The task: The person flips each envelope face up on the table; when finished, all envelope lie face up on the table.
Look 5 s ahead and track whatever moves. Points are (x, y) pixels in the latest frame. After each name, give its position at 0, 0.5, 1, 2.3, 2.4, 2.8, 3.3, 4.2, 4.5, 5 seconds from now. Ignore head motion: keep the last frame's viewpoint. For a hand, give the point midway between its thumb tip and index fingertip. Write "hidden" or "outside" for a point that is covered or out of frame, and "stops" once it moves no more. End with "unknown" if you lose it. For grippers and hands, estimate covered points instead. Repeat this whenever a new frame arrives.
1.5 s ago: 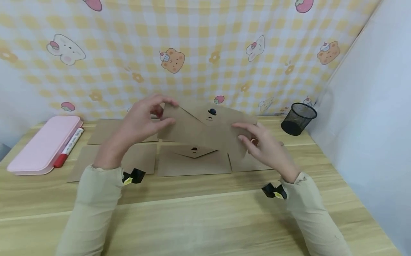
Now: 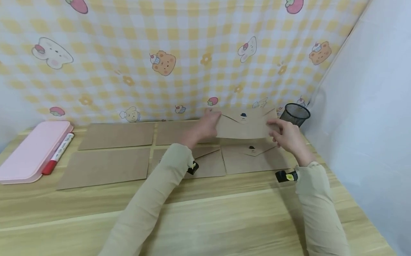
brown paper envelope with hat print: (245, 125) (252, 130) (253, 131) (248, 130) stops
left hand: (215, 125) (228, 134) (230, 137) (184, 143) (176, 143) (169, 136) (168, 135) stops
right hand: (267, 127) (270, 133) (276, 136) (265, 133) (256, 132) (217, 132) (200, 134) stops

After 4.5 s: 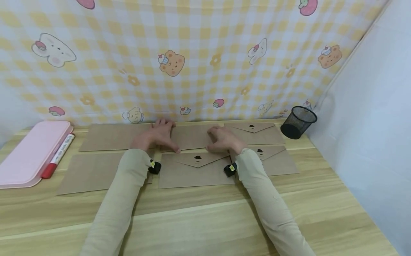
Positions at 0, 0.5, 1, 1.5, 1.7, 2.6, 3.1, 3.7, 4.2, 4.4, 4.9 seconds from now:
brown paper envelope with hat print: (191, 137) (191, 136) (195, 135) (199, 140) (199, 140) (188, 133) (184, 141) (185, 144) stops
left hand: (174, 137) (175, 135) (181, 132) (187, 138) (188, 140) (171, 133) (164, 142) (167, 145) (169, 146) (172, 146) (169, 140)
right hand: (205, 139) (206, 139) (212, 136) (210, 141) (210, 141) (228, 153) (212, 156) (212, 152) (216, 148) (217, 148) (215, 145)

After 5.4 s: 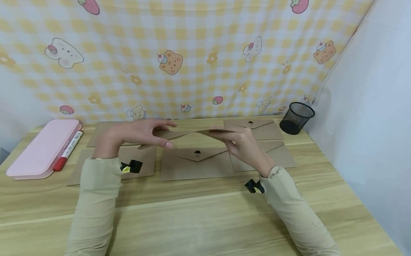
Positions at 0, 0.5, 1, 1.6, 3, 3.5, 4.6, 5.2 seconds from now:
brown paper envelope with hat print: (189, 130) (190, 129) (193, 126) (200, 120) (198, 128) (196, 127) (194, 135) (195, 134)
left hand: (172, 135) (174, 135) (167, 122) (158, 122) (164, 125) (163, 124) (168, 135) (169, 136)
right hand: (213, 134) (215, 133) (220, 132) (226, 127) (216, 134) (215, 137) (215, 141) (216, 137)

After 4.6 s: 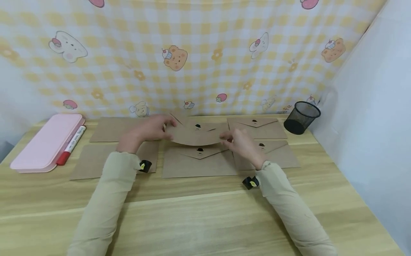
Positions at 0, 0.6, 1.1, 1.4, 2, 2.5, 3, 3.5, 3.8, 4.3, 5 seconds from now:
brown paper envelope with hat print: (105, 159) (105, 159) (105, 159) (105, 159) (105, 159) (105, 159) (105, 159) (116, 164) stops
left hand: (172, 132) (172, 133) (173, 135) (171, 137) (170, 124) (131, 152) (109, 164) stops
right hand: (219, 140) (219, 135) (219, 136) (219, 137) (221, 135) (208, 135) (145, 151) (136, 167) (134, 169) (134, 164) (135, 161)

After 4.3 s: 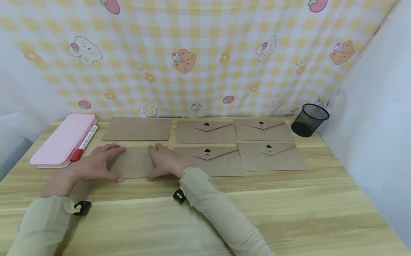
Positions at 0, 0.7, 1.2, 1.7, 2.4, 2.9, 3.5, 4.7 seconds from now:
left hand: (120, 165) (121, 164) (120, 164) (121, 165) (121, 164) (120, 164) (124, 161) (129, 161)
right hand: (143, 163) (144, 160) (143, 159) (146, 161) (146, 162) (145, 161) (151, 156) (178, 177)

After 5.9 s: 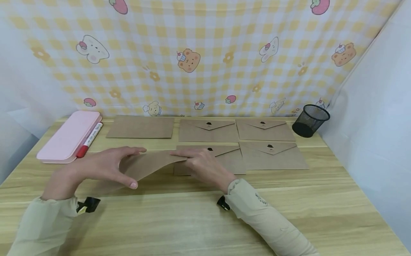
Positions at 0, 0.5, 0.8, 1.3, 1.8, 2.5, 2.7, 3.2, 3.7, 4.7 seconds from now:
brown paper envelope with hat print: (142, 164) (149, 156) (155, 140) (156, 129) (156, 134) (153, 138) (153, 139) (148, 146) (142, 151) (140, 148)
left hand: (138, 167) (141, 153) (128, 134) (115, 130) (118, 132) (117, 133) (118, 135) (116, 139) (114, 146) (113, 150)
right hand: (184, 168) (191, 161) (184, 149) (188, 141) (185, 142) (179, 149) (179, 150) (171, 156) (156, 158) (157, 158)

